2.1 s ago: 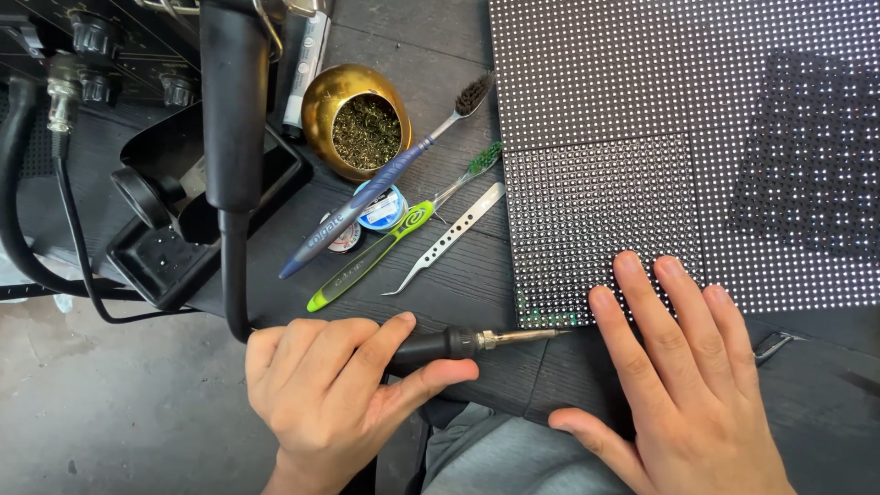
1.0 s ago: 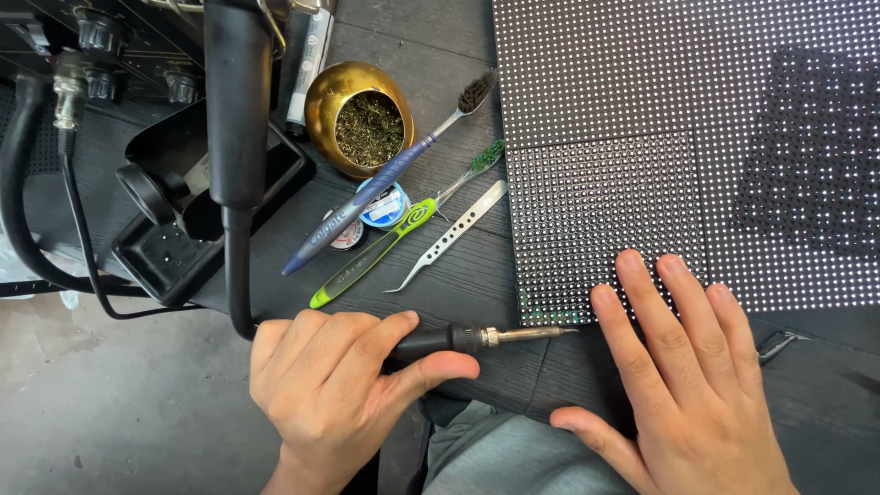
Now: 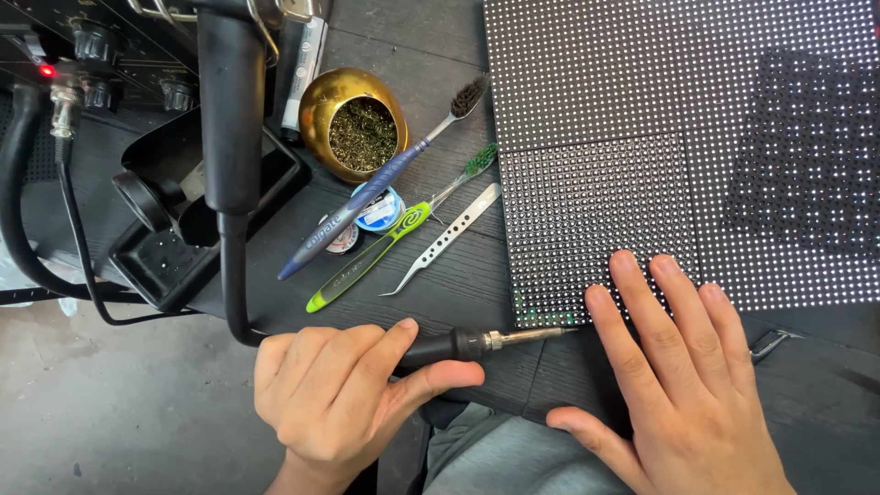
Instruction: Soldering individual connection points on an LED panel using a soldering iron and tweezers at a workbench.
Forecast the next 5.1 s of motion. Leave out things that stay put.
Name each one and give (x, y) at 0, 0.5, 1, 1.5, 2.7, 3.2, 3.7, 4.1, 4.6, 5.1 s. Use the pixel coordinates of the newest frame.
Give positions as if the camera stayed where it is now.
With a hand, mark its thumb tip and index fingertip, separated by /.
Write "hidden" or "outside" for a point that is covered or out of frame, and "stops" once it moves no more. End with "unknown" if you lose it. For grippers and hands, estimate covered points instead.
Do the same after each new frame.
black-handled soldering iron: (440, 346) (442, 345) (441, 342) (445, 356) (454, 348) (461, 348) (462, 349) (463, 348) (415, 346) (393, 323)
left hand: (481, 366)/(408, 333) (480, 368)/(407, 336) (477, 366)/(409, 340) (486, 380)/(412, 347) (497, 373)/(418, 341) (505, 374)/(425, 341) (504, 373)/(426, 344) (505, 375)/(426, 345) (430, 372)/(375, 338) (398, 345)/(357, 318)

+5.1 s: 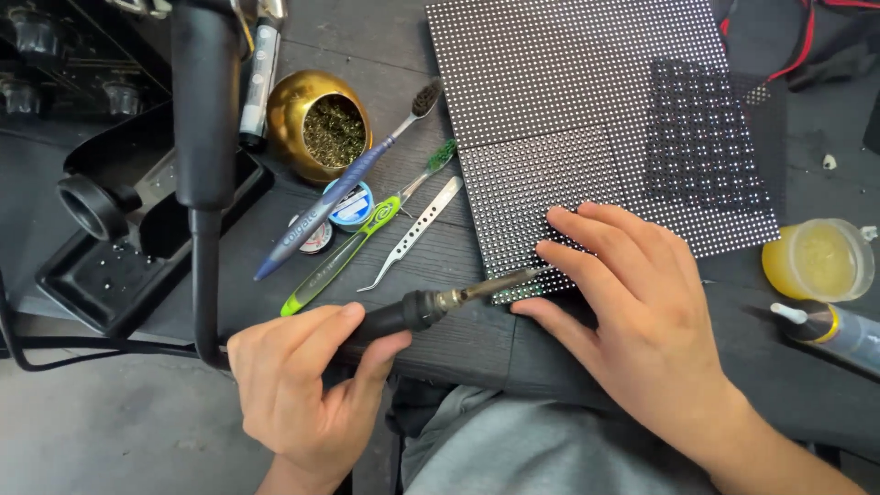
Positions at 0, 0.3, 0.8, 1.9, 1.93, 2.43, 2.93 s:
black-handled soldering iron: (392, 318) (388, 316) (396, 312) (394, 316) (394, 316) (396, 317) (382, 381)
left hand: (399, 338)/(356, 317) (394, 336)/(347, 315) (398, 328)/(355, 315) (396, 329)/(353, 317) (396, 329)/(353, 317) (398, 334)/(358, 320) (389, 421)/(329, 379)
right hand: (518, 300)/(545, 254) (540, 298)/(541, 253) (518, 313)/(550, 257) (501, 306)/(541, 257) (505, 305)/(541, 258) (544, 303)/(548, 257) (566, 353)/(561, 292)

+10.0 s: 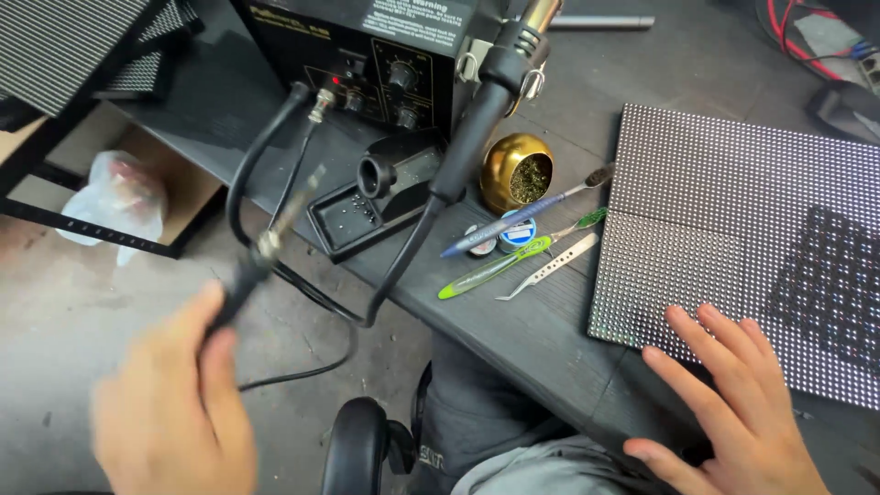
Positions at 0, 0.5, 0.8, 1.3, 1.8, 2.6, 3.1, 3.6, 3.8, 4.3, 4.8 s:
black-handled soldering iron: (236, 293) (271, 215) (329, 195) (347, 186) stops
silver perforated curved tweezers: (549, 268) (549, 268) (549, 268) (549, 268) (549, 268) (528, 378) (540, 384) stops
black tweezers with worn metal end: (774, 410) (774, 410) (774, 410) (784, 469) (772, 389) (722, 344) (712, 348) stops
left hand: (225, 337)/(216, 291) (234, 246)/(262, 219) (304, 223)/(314, 201) (363, 246)/(364, 211) (543, 260)/(569, 251) (593, 295)/(588, 289) (597, 294)/(594, 294) stops
right hand: (627, 448)/(653, 357) (777, 483)/(766, 435) (802, 459)/(784, 412) (789, 484)/(776, 459) (759, 394)/(762, 364) (662, 322)/(662, 304) (650, 323)/(655, 303) stops

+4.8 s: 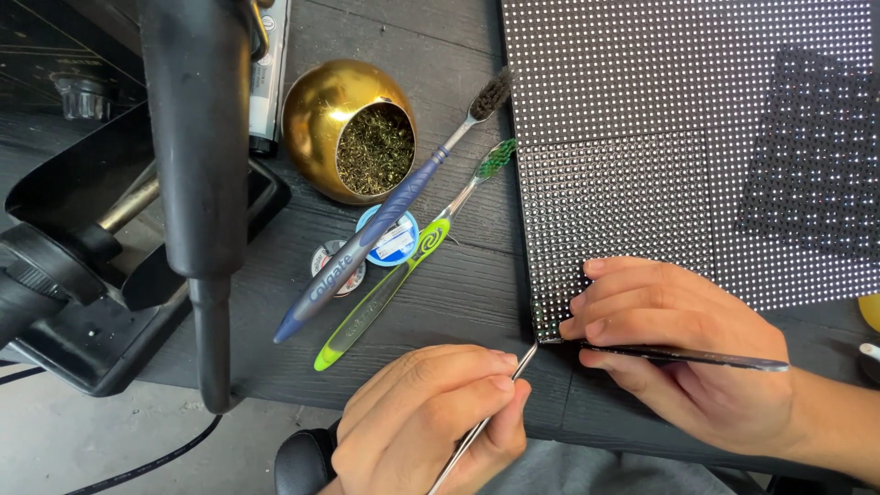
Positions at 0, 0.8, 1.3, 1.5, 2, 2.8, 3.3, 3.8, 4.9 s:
silver perforated curved tweezers: (474, 432) (475, 433) (476, 433) (476, 433) (465, 422) (424, 425) (447, 435) (450, 437) (463, 437)
black tweezers with worn metal end: (668, 353) (668, 353) (668, 354) (667, 354) (681, 352) (801, 408) (778, 405) (767, 398) (758, 390)
left hand: (516, 381)/(508, 388) (516, 379)/(507, 386) (516, 380)/(508, 387) (516, 380)/(508, 387) (510, 381)/(501, 384) (531, 408)/(522, 382) (564, 376)/(550, 365) (563, 366)/(553, 363) (560, 366)/(552, 363)
right hand: (591, 360)/(595, 338) (592, 360)/(594, 337) (591, 363)/(593, 339) (590, 361)/(592, 338) (601, 364)/(605, 338) (775, 424)/(728, 391) (770, 418)/(719, 394) (756, 404)/(715, 387) (749, 396)/(709, 384)

